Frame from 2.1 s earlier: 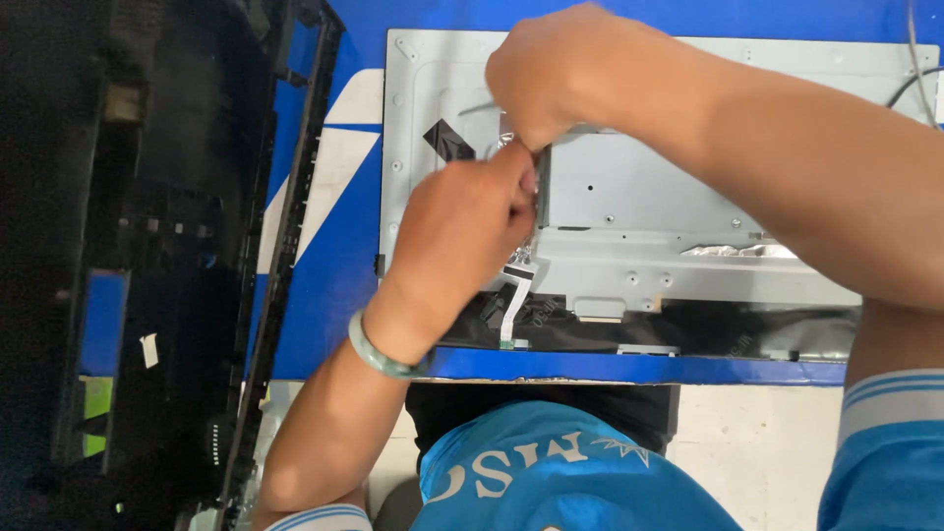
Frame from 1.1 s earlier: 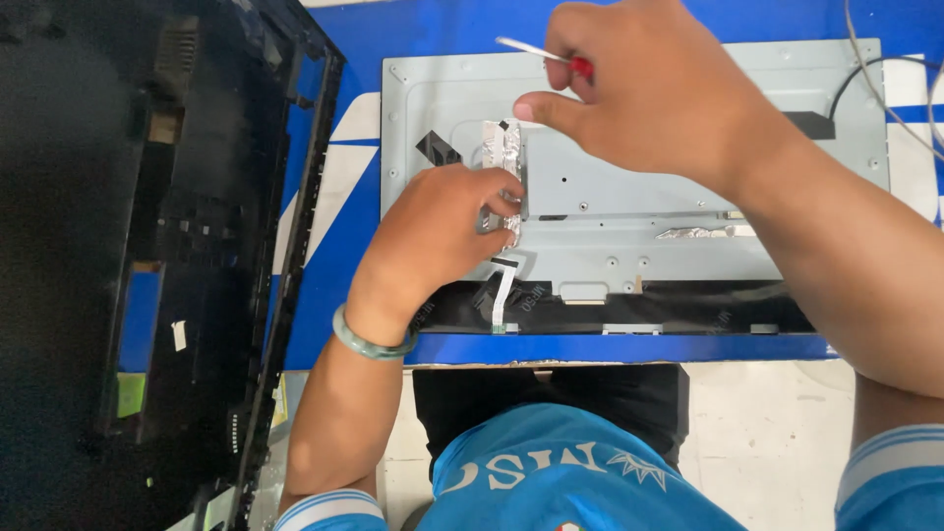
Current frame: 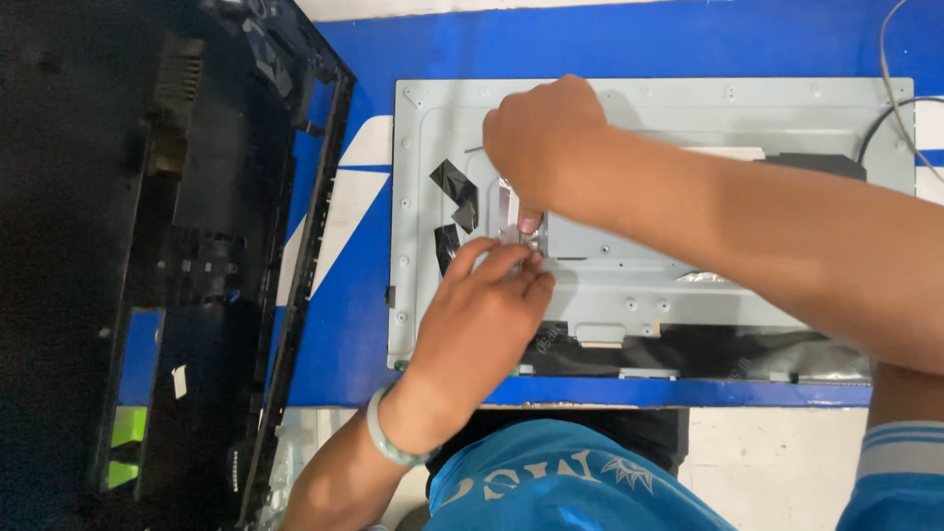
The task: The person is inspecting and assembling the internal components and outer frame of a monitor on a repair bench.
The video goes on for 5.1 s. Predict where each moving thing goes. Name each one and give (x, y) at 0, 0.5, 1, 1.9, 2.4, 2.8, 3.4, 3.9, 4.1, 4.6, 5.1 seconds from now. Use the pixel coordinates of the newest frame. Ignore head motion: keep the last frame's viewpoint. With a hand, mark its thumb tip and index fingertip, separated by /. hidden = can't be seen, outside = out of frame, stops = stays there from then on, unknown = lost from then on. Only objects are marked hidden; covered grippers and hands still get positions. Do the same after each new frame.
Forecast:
red-handled screwdriver: (478, 149) (475, 162) (466, 164) outside outside (905, 262) (867, 322) (820, 328) (779, 333) (783, 345) (776, 339)
left hand: (518, 287)/(539, 276) (515, 305)/(528, 318) (513, 313)/(520, 319) (536, 303)/(570, 275) (583, 260)/(584, 212) (572, 245)/(613, 206) (748, 255)/(717, 262) (729, 255)/(721, 259) (727, 236)/(713, 262) (761, 269)/(785, 234) (720, 258)/(761, 225)
right hand: (527, 238)/(533, 162) (539, 253)/(518, 171) (538, 224)/(519, 168) outside (918, 250)/(905, 231) (882, 259)/(875, 239) (874, 278)/(860, 270) (829, 270)/(807, 266) (797, 286)/(764, 268) (781, 292)/(756, 267) (768, 316)/(724, 272)

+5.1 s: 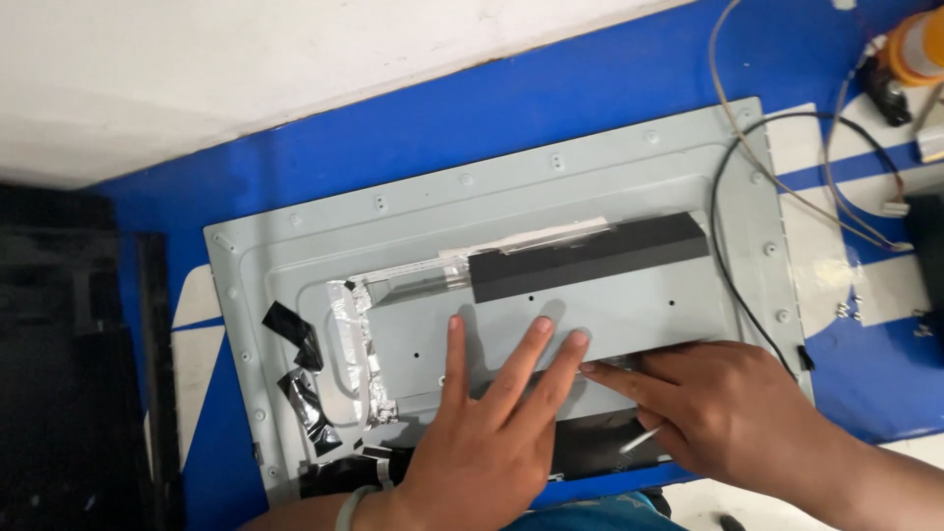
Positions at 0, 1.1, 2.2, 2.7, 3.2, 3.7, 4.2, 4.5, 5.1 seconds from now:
red-handled screwdriver: (646, 437) (793, 262) (816, 347) (781, 313) (802, 319) (787, 309) (789, 293) (742, 336) (769, 342)
left hand: (541, 403)/(583, 351) (365, 446)/(345, 357) (313, 485)/(285, 447) (341, 465)/(321, 419) (361, 455)/(340, 413) (355, 459)/(389, 402) (342, 431)/(384, 395) (332, 424)/(379, 404) (333, 405)/(343, 371)
right hand: (643, 402)/(587, 367) (721, 286)/(726, 251) (807, 336)/(791, 313) (711, 317)/(746, 302) (715, 324)/(746, 302) (733, 333)/(735, 331) (724, 333)/(745, 316) (750, 341)/(707, 301) (677, 385)/(715, 243)

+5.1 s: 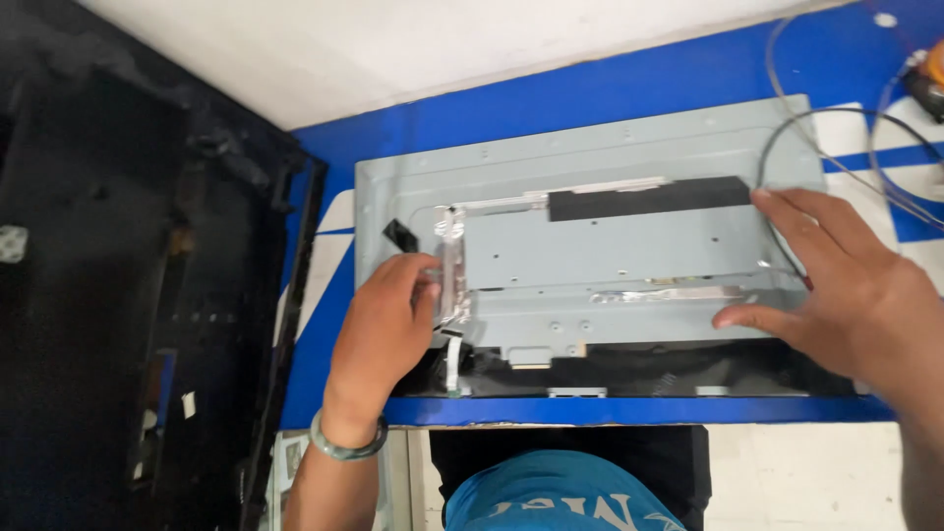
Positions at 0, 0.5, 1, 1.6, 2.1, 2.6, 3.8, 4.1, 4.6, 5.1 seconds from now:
red-handled screwdriver: (807, 282) (731, 228) (732, 226) (723, 219) (701, 237) (699, 236) (517, 364) (470, 397) (464, 367) (450, 370)
grey metal-backed monitor panel: (597, 258) (597, 258) (597, 258) (597, 258) (561, 262) (565, 266) (555, 257) stops
metal circuit board cover with black tape: (612, 236) (600, 231) (602, 231) (605, 234) (576, 244) (575, 243) (573, 236) stops
left hand: (429, 286)/(439, 267) (420, 319)/(444, 308) (434, 316)/(458, 298) (426, 308)/(443, 309) (433, 323)/(459, 317) (475, 321)/(437, 244) (407, 368)/(413, 344) (395, 365)/(410, 339) (390, 360)/(397, 328) (388, 351)/(397, 347)
right hand: (720, 327)/(759, 195) (689, 291)/(684, 174) (693, 292)/(695, 178) (692, 285)/(689, 178) (661, 301)/(656, 192) (662, 304)/(659, 191) (695, 278)/(710, 249) (441, 389)/(437, 338) (431, 346)/(436, 333) (420, 349)/(420, 333)

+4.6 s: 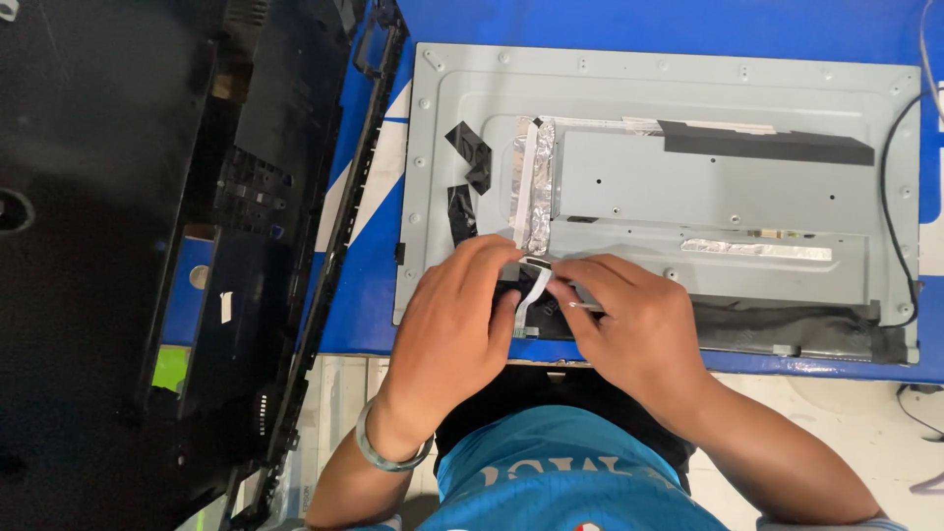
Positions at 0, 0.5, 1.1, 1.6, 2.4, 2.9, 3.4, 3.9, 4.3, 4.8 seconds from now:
red-handled screwdriver: (593, 308) (579, 309) (565, 332) (560, 371) (572, 381) (557, 367) (572, 337) (588, 304) (569, 286) (594, 276)
short white ribbon cable: (529, 298) (529, 305) (535, 305) (533, 306) (538, 308) (531, 319) (538, 304) stops
left hand: (506, 291)/(520, 256) (512, 281)/(519, 277) (532, 257)/(532, 227) (531, 255)/(533, 216) (547, 239)/(559, 202) (543, 249)/(550, 205) (524, 269)/(530, 228) (515, 281)/(530, 236) (516, 279)/(533, 239) (532, 284)/(542, 264)
right hand: (553, 281)/(556, 267) (543, 283)/(542, 264) (574, 295)/(546, 292) (598, 317)/(557, 313) (593, 317)/(547, 312) (594, 318)/(547, 297) (549, 295)/(543, 255) (559, 289)/(536, 257) (550, 278)/(542, 242) (567, 266)/(565, 236)

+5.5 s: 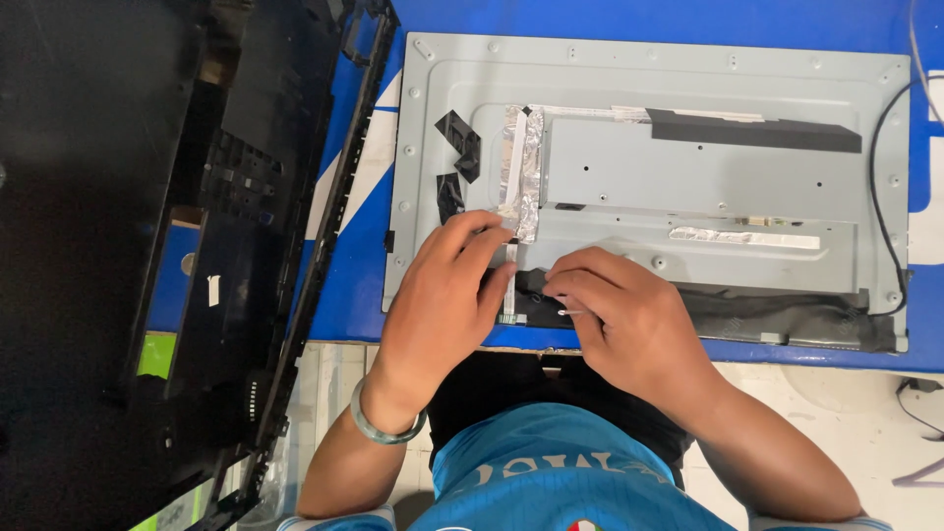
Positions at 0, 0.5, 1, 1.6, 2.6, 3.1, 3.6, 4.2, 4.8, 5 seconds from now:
red-handled screwdriver: (578, 313) (570, 303) (557, 358) (573, 276) (564, 287) (585, 287) (593, 290) (520, 244) (585, 286) (582, 285)
short white ribbon cable: (510, 283) (507, 287) (505, 288) (505, 290) (511, 289) (516, 276) (514, 274) (516, 266) stops
left hand: (509, 261)/(512, 233) (502, 263)/(513, 236) (501, 260)/(510, 230) (506, 260)/(508, 217) (513, 281)/(517, 259) (515, 295)/(519, 260) (518, 289)/(523, 274) (532, 322)/(508, 273) (513, 305)/(510, 271) (507, 269)/(491, 231)
right hand: (566, 286)/(547, 292) (559, 276)/(537, 285) (548, 298)/(520, 312) (533, 249)/(518, 241) (530, 255)/(514, 257) (551, 267)/(535, 258) (561, 263)/(550, 262) (533, 235)/(526, 233) (561, 257)/(550, 256) (555, 255)/(546, 253)

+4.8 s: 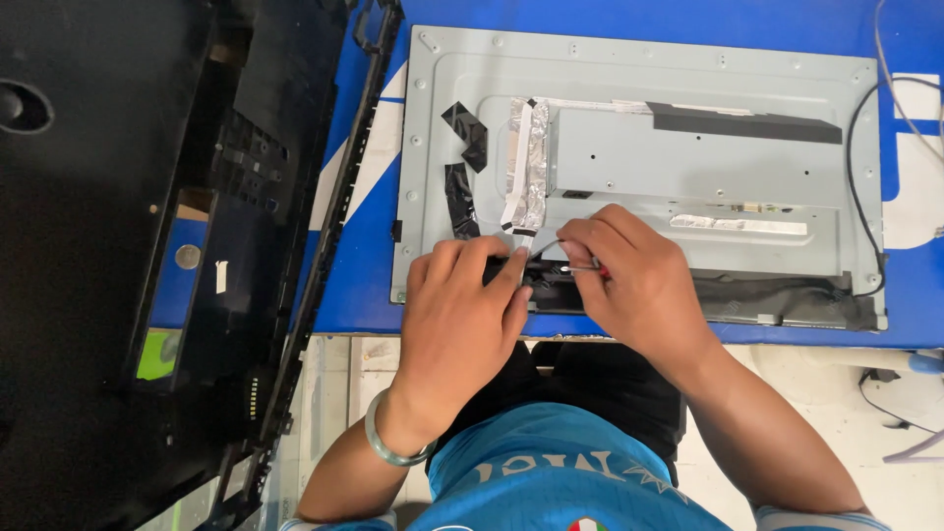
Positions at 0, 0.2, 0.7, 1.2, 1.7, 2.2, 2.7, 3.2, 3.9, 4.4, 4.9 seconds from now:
red-handled screwdriver: (597, 268) (594, 268) (579, 243) (555, 232) (588, 257) (847, 326) outside (937, 217) hidden hidden hidden
black plastic monitor bezel frame: (333, 221) (333, 221) (333, 221) (333, 221) (333, 221) (333, 221) (333, 221) (333, 221) (333, 221) (333, 221) (310, 329)
short white ribbon cable: (524, 248) (522, 254) (519, 270) stops
left hand: (526, 290)/(522, 257) (522, 253)/(505, 215) (498, 213)/(468, 155) (511, 227)/(489, 164) (522, 227)/(492, 166) (445, 271)/(417, 225) (426, 283)/(404, 235) (425, 252)/(425, 242) (400, 336)/(429, 328) unknown
right hand: (573, 242)/(562, 240) (567, 239)/(559, 238) (562, 234)/(565, 225) (548, 232)/(555, 232) (571, 248)/(562, 238) (834, 327)/(831, 288) outside (921, 224)/(934, 212) (766, 199)/(762, 193) (791, 237)/(772, 223) (793, 269)/(776, 257)

